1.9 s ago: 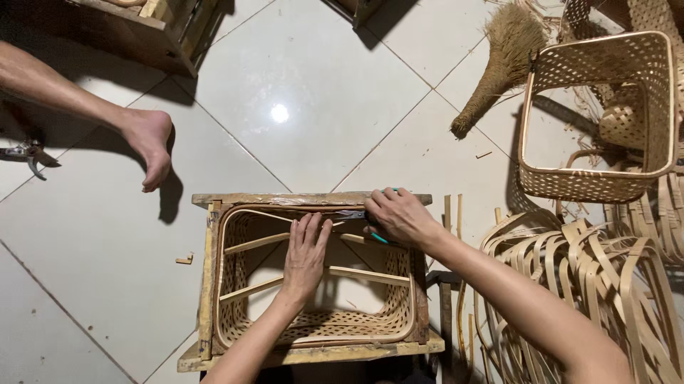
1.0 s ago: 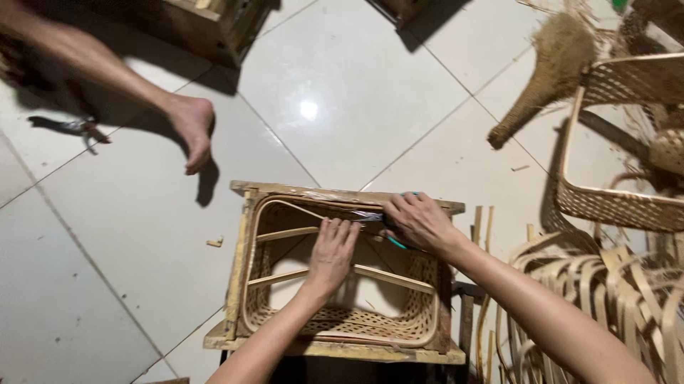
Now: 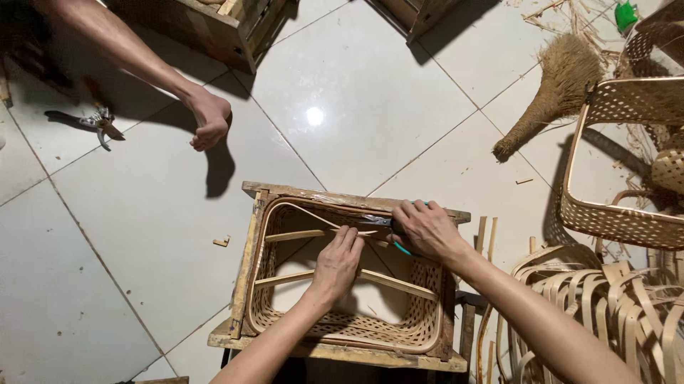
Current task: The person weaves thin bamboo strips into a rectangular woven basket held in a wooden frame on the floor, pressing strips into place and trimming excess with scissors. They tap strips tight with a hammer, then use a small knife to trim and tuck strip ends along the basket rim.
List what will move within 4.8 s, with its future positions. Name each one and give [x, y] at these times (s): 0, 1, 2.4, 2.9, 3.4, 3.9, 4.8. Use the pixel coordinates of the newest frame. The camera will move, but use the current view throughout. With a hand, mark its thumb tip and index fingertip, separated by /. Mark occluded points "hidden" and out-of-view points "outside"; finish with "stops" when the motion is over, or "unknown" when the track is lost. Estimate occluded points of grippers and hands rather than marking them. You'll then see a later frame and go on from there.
green-handled scissors: [399, 227] [397, 224] [384, 221] [384, 221] [378, 219] [372, 218] [372, 218]
left hand: [349, 255]/[356, 237] [355, 256]/[358, 242] [356, 260]/[360, 246] [360, 264]/[360, 247] [363, 262]/[362, 247] [367, 266]/[363, 249] [374, 267]/[368, 259]
right hand: [391, 235]/[404, 210] [381, 230]/[400, 207] [375, 230]/[388, 208] [373, 228]/[384, 205] [382, 210]/[379, 201] [375, 207]/[371, 199] [367, 215]/[370, 203]

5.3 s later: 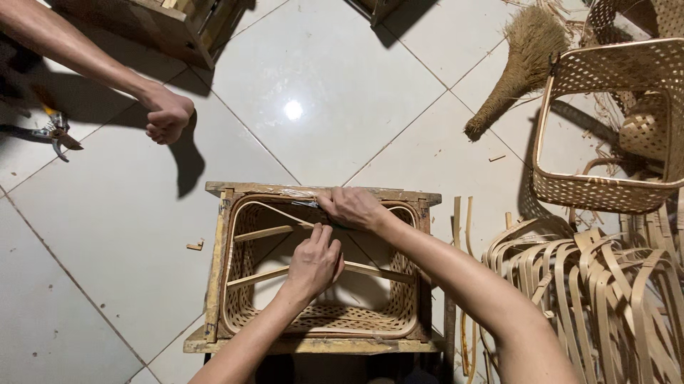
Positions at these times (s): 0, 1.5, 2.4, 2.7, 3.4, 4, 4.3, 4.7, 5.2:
green-handled scissors: [329, 207] [319, 212] [315, 207] [312, 206] [441, 178] [450, 237] [448, 242] stops
wooden-handled knife: hidden hidden hidden hidden hidden hidden outside outside [453, 309]
bamboo inner rim hoop: [322, 227] [313, 223] [316, 227] [315, 224] [310, 207] [310, 212] [317, 222] [321, 230] [302, 221]
left hand: [340, 256]/[331, 247] [331, 270]/[325, 258] [334, 270]/[327, 256] [333, 263]/[326, 250] [325, 213]/[322, 208] [310, 221]/[320, 207] [324, 243]/[321, 218] [327, 247]/[329, 226] [303, 239]/[313, 222]
right hand: [330, 199]/[330, 190] [306, 220]/[316, 192] [307, 205]/[311, 190] [312, 198]/[313, 188] [424, 171]/[434, 176] [468, 254]/[475, 245] [468, 352]/[469, 346] [421, 373]/[423, 368] [453, 302]/[450, 290]

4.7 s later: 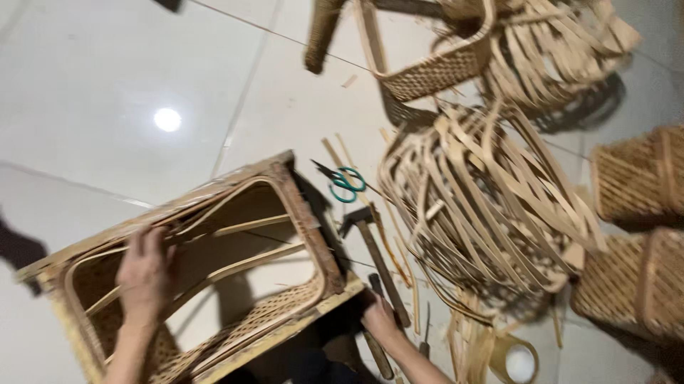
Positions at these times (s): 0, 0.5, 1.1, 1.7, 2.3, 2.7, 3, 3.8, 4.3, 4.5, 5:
wooden-handled knife: [373, 343] [302, 242] [101, 206] [152, 189] [184, 170] [189, 165] [202, 162] [230, 158] [262, 150] [264, 144] [247, 146]
bamboo inner rim hoop: [155, 237] [135, 238] [120, 247] [120, 235] [130, 231] [121, 233] [131, 232] [131, 233] [139, 234] stops
left hand: [176, 249]/[162, 228] [144, 256]/[144, 234] [143, 251]/[141, 235] [136, 247]/[124, 231] [142, 247]/[138, 231] [130, 249]/[119, 217] [132, 250]/[132, 214] [135, 249]/[137, 210] [148, 248]/[146, 218] [152, 249]/[152, 218] [153, 250]/[156, 219]
right hand: [357, 300]/[359, 294] [320, 232]/[314, 223] [94, 233]/[86, 226] [142, 210]/[136, 199] [177, 196]/[170, 187] [188, 186]/[177, 182] [199, 183]/[192, 177] [222, 175]/[205, 169] [242, 169]/[228, 165] [252, 164]/[236, 158] [233, 168]/[216, 169]

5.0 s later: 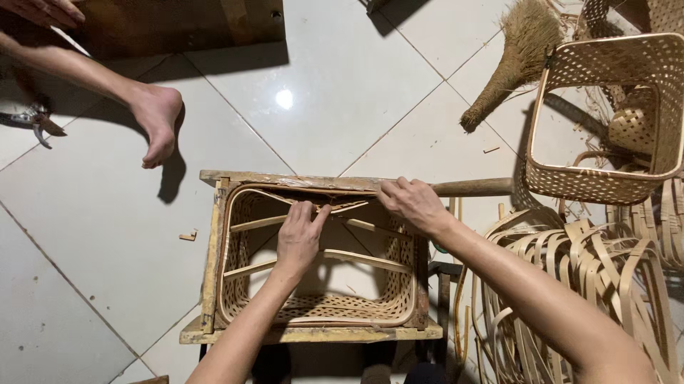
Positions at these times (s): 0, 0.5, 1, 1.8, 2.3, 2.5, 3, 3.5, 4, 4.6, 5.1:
wooden-handled knife: [444, 190] [468, 190] [390, 199] [423, 202] [503, 184] [517, 206] [487, 230] [474, 246] [476, 239] [442, 342] [443, 349]
bamboo inner rim hoop: [307, 209] [305, 206] [306, 207] [310, 207] [310, 206] [310, 205] [319, 207] stops
thin bamboo sliver: hidden hidden [327, 207] [359, 200] [462, 170] [476, 187] [476, 175] stops
left hand: [307, 226]/[325, 204] [307, 222]/[320, 202] [311, 226]/[324, 204] [325, 224]/[323, 203] [322, 222]/[322, 207] [318, 219]/[323, 203] [332, 239]/[334, 214] [357, 320]/[360, 305] [358, 318]/[361, 304] [349, 332]/[347, 317] [349, 329]/[346, 321]
right hand: [398, 193]/[383, 186] [416, 193]/[407, 183] [342, 198]/[345, 182] [381, 192]/[379, 188] [485, 154]/[488, 154] [508, 172]/[506, 173] [483, 203]/[469, 192] [425, 231]/[419, 208] [430, 212]/[427, 197] [434, 306]/[437, 303] [464, 238]/[466, 230]

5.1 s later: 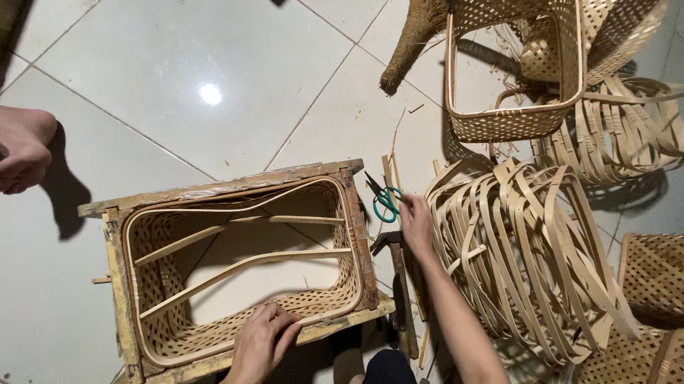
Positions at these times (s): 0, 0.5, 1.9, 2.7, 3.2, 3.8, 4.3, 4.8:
bamboo inner rim hoop: [237, 208] [237, 208] [235, 200] [237, 201] [235, 190] [226, 203] stops
short bamboo brace strip: [391, 197] [416, 171] [317, 258] [293, 259] stops
short bamboo brace strip: [400, 192] [400, 192] [400, 192] [400, 192] [400, 192] [398, 205] [400, 170] [256, 266]
left hand: [298, 326]/[294, 318] [292, 347]/[288, 320] [254, 201]/[253, 185] [236, 204]/[231, 187] [231, 197]/[229, 185] [271, 340]/[259, 321] [267, 351]/[256, 328] [262, 357]/[248, 332]
right hand: [400, 201]/[401, 192] [408, 129]/[411, 123] [300, 201]/[301, 203] [257, 204]/[252, 167] [250, 190]/[245, 167] [395, 166]/[400, 155] [393, 128]/[400, 120] [262, 197]/[257, 201]

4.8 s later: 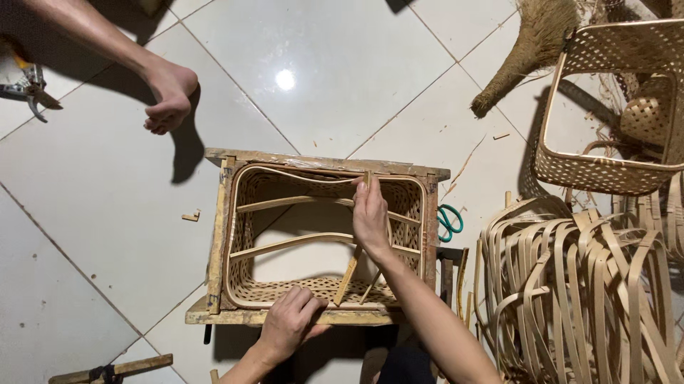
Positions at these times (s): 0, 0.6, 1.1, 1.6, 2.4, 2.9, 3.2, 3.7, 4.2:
bamboo inner rim hoop: [329, 181] [330, 181] [332, 179] [331, 175] [317, 166] [316, 168] [312, 178] [312, 189] [306, 188]
short bamboo brace strip: [359, 243] [364, 244] [365, 248] [361, 244] [360, 258] stops
short bamboo brace strip: [478, 279] [478, 279] [478, 279] [478, 279] [478, 279] [478, 279] [483, 297] [521, 224] [330, 260]
left hand: [329, 329]/[320, 302] [324, 175]/[333, 159] [332, 179]/[336, 166] [329, 176]/[336, 166] [313, 174]/[309, 167] [307, 183]/[304, 173] [305, 183]/[301, 178] [298, 201]/[301, 193] [282, 196]/[290, 191]
right hand: [363, 184]/[354, 186] [356, 190]/[356, 198] [357, 194]/[359, 199] [345, 192]/[350, 193] [324, 177]/[325, 150] [338, 182]/[342, 153] [484, 254]/[490, 243] [505, 230]/[505, 220] [329, 199]/[322, 200]

